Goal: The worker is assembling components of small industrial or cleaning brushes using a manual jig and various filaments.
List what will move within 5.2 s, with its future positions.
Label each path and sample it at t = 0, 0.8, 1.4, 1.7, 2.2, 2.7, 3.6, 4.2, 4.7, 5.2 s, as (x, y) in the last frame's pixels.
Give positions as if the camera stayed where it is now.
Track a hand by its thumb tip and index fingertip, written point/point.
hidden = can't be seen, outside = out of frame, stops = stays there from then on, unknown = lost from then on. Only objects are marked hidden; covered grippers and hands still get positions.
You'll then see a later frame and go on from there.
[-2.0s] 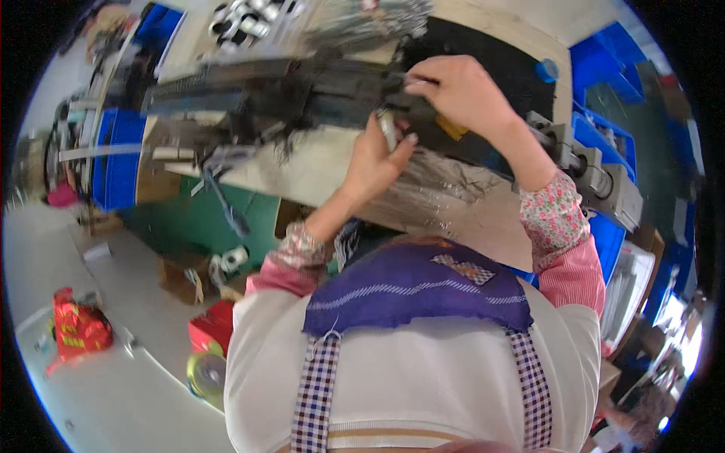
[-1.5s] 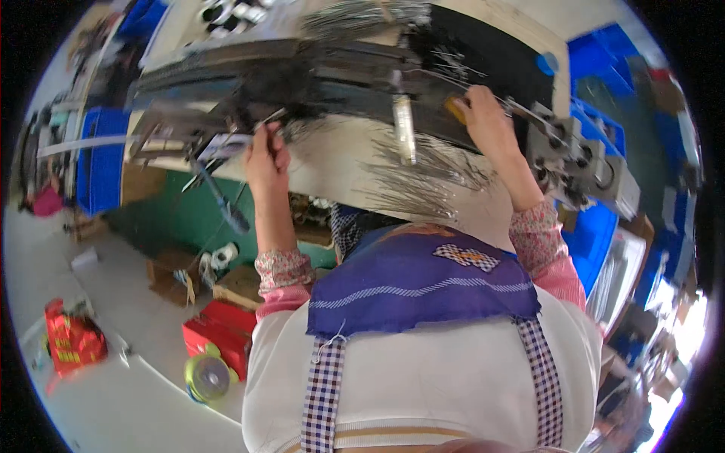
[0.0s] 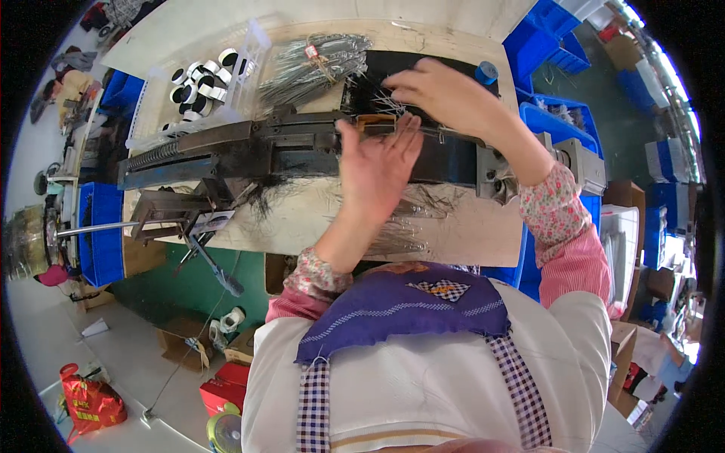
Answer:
yellow bristle holder: (376, 121) (373, 127) (374, 128) (372, 127) (372, 132) (425, 143) stops
small flat metal plate: hidden (377, 122) (373, 118) (380, 110) (411, 174) (428, 214) (454, 224) (407, 139) (396, 74) (398, 113)
clamp lever with pale taped handle: (358, 179) (358, 179) (358, 179) (358, 179) (358, 179) (358, 179) (358, 179) (349, 153) (342, 180) (342, 180)
thin folded wire: hidden hidden hidden hidden hidden hidden (422, 211) (331, 155) (436, 160) (362, 114)
black twisted-wire brush: hidden hidden hidden hidden hidden (382, 129) (382, 129) (383, 124) (367, 81) hidden
left hand: (338, 121)/(397, 112) (329, 134)/(382, 123) (323, 131)/(376, 117) (323, 134)/(376, 125) (338, 120)/(367, 129) (361, 241)/(368, 193) (433, 249)/(433, 211) (336, 164)/(366, 183) (431, 172)/(415, 183) (355, 128)/(351, 118)
right hand: (410, 102)/(393, 91) (401, 121)/(394, 116) (389, 114)/(382, 109) (406, 127)/(402, 111) (403, 144)/(397, 130) (421, 218)/(427, 208) (444, 211)/(447, 196) (429, 138)/(416, 126) (405, 86)/(404, 73) (380, 123)/(377, 113)

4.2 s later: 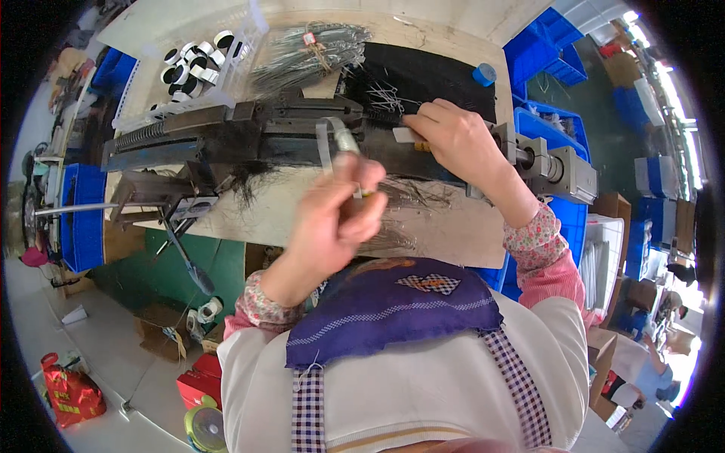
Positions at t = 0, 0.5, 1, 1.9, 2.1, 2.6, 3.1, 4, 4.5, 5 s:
yellow bristle holder: (421, 145) (421, 145) (421, 145) (421, 145) (414, 134) (404, 151) (433, 213) (380, 116) stops
small flat metal plate: (406, 135) (401, 69) (400, 107) (423, 162) hidden hidden hidden (386, 95) (384, 112) (382, 110)
clamp lever with pale taped handle: (347, 143) (340, 172) stops
thin folded wire: (324, 145) (429, 159) (359, 106) (387, 117) (387, 117) (387, 117) (387, 117) hidden hidden hidden
black twisted-wire brush: (383, 117) (371, 72) hidden hidden hidden hidden hidden hidden hidden hidden
left hand: (334, 153)/(364, 175) (427, 170)/(409, 180) (355, 118)/(351, 108) (164, 274)/(153, 279) (220, 243)/(196, 238) (227, 184)/(242, 186) (386, 121)/(397, 136) (345, 109)/(403, 108) (324, 122)/(380, 113) (324, 115)/(381, 113)
right hand: (427, 136)/(416, 123) (409, 81)/(409, 68) (381, 115)/(378, 105) (425, 165)/(428, 141) (427, 138)/(430, 123) (410, 146)/(416, 138) (445, 201)/(445, 195) (396, 99)/(387, 81) (401, 112)/(394, 103) (413, 117)/(399, 108)

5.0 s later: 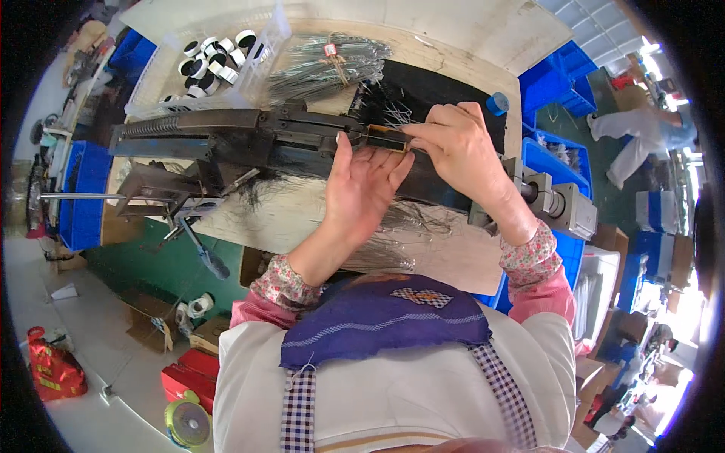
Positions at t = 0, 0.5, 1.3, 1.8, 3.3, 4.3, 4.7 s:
yellow bristle holder: (387, 138) (386, 139) (393, 151) (433, 178) stops
small flat metal plate: (394, 133) (390, 130) (458, 198) (489, 235) (404, 162) (408, 152) (378, 131)
clamp lever with pale taped handle: (347, 189) (347, 189) (347, 189) (347, 189) (335, 170) (347, 183) (347, 183)
thin folded wire: hidden hidden hidden (447, 240) (300, 147) (386, 143) (395, 143)
left hand: (338, 131)/(393, 135) (333, 132)/(392, 131) (369, 143)/(388, 145) (288, 239)/(277, 209) (314, 181)/(321, 191) (364, 148)/(375, 142) (314, 166)/(347, 180)
right hand: (424, 142)/(411, 132) (407, 131)/(400, 121) (429, 211)/(421, 191) (477, 234)/(476, 223) (429, 167)/(424, 162) (421, 152)/(412, 141) (372, 137)/(370, 125)

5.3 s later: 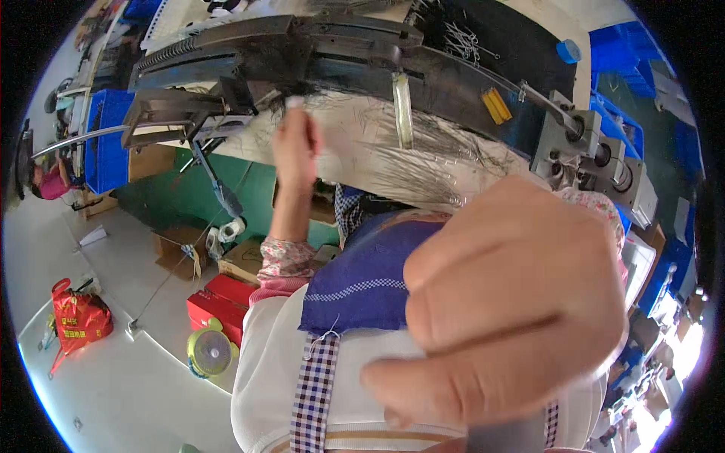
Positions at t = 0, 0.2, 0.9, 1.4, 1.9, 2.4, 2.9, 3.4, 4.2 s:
yellow bristle holder: (496, 105) (496, 105) (490, 99) (497, 182) (453, 56) (446, 56) (442, 55) (450, 63) (463, 76)
small flat metal plate: (504, 436) hidden hidden hidden (472, 36) (502, 23) (442, 48) (442, 53) (472, 188)
left hand: (300, 107)/(312, 120) (248, 114)/(265, 116) (481, 103)/(476, 134) (444, 63)/(456, 79) (443, 64)/(457, 80) (385, 37)/(460, 51) (384, 47)/(450, 51) (387, 42)/(459, 55) (438, 67)/(452, 70)
right hand: (415, 405)/(374, 374) (401, 409)/(360, 388) (489, 110)/(497, 95) (503, 174)/(498, 159) (469, 57)/(455, 45) (510, 48)/(496, 19) (468, 55)/(460, 47) (473, 67)/(463, 51) (477, 190)/(478, 176)

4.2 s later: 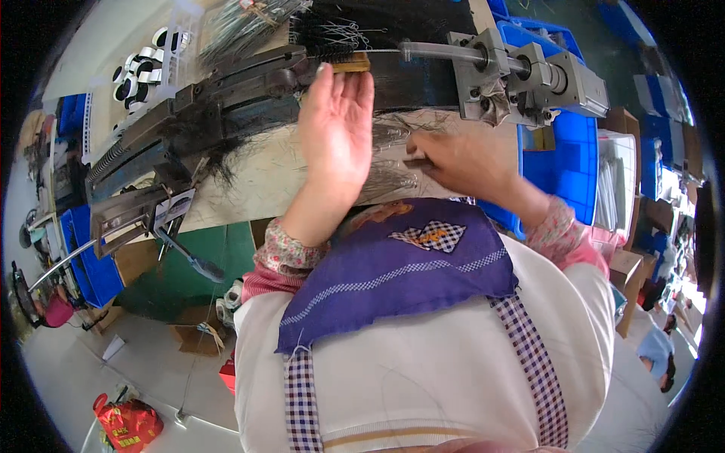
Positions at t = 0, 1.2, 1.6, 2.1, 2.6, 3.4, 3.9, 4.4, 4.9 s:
yellow bristle holder: (347, 63) (382, 86) (382, 86) (382, 86) (382, 86) (382, 86) (385, 80) (396, 133) (490, 74)
small flat metal plate: (417, 162) (464, 119) (384, 61) (380, 53) (376, 46) (316, 52) (368, 84) (415, 120) (522, 64)
clamp lever with pale taped handle: (304, 116) (304, 116) (316, 107) (222, 137) (222, 137) (296, 119) stops
thin folded wire: hidden (390, 140) (309, 97) (259, 198) (360, 47) stops
black twisted-wire brush: (336, 51) (336, 51) (333, 42) (319, 27) hidden hidden hidden hidden hidden
left hand: (322, 68)/(338, 63) (387, 159)/(385, 131) (343, 125)/(363, 132) (236, 189)/(271, 189) (351, 65)/(351, 67) (324, 111)/(306, 104) (193, 214)/(204, 223) (207, 185)/(209, 179) (344, 65)/(361, 78)
right hand: (423, 161)/(417, 148) (421, 118)/(421, 98) (402, 58)/(382, 44) (382, 38)/(375, 32) (377, 58)/(373, 44) (308, 62)/(310, 51) (397, 71)/(394, 62) (397, 116)/(412, 107) (484, 55)/(486, 60)

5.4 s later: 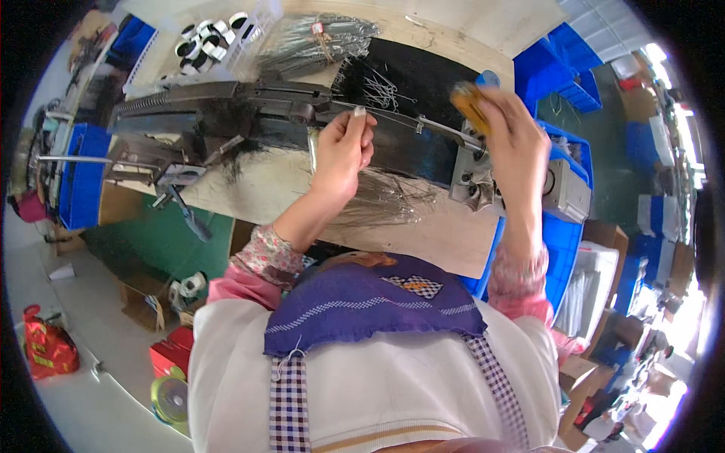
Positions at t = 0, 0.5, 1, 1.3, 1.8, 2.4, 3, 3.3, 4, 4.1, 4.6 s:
yellow bristle holder: (469, 108) (386, 105) (379, 118) (381, 108) (357, 102) (357, 104) (357, 103) (359, 104) (349, 107) (368, 116) (407, 145)
small flat metal plate: (452, 112) (398, 79) (399, 98) (404, 74) (388, 85) (368, 100) (365, 96) (364, 89) (409, 170) (413, 179) (430, 215)
left hand: (361, 110)/(371, 124) (369, 111)/(381, 123) (367, 116)/(379, 128) (362, 110)/(385, 123) (319, 99)/(380, 104) (310, 98)/(368, 99) (307, 97)/(360, 95) (307, 99)/(360, 100) (320, 95)/(359, 98) (341, 106)/(362, 110) (274, 207)/(247, 168)
right hand: (487, 109)/(483, 91) (393, 97)/(388, 89) (386, 111)/(382, 103) (388, 98)/(380, 91) (382, 137)/(353, 105) (390, 104)/(382, 97) (382, 101)/(374, 94) (384, 93)/(376, 82) (371, 127)/(369, 105) (395, 178)/(393, 155) (438, 220)/(441, 210)

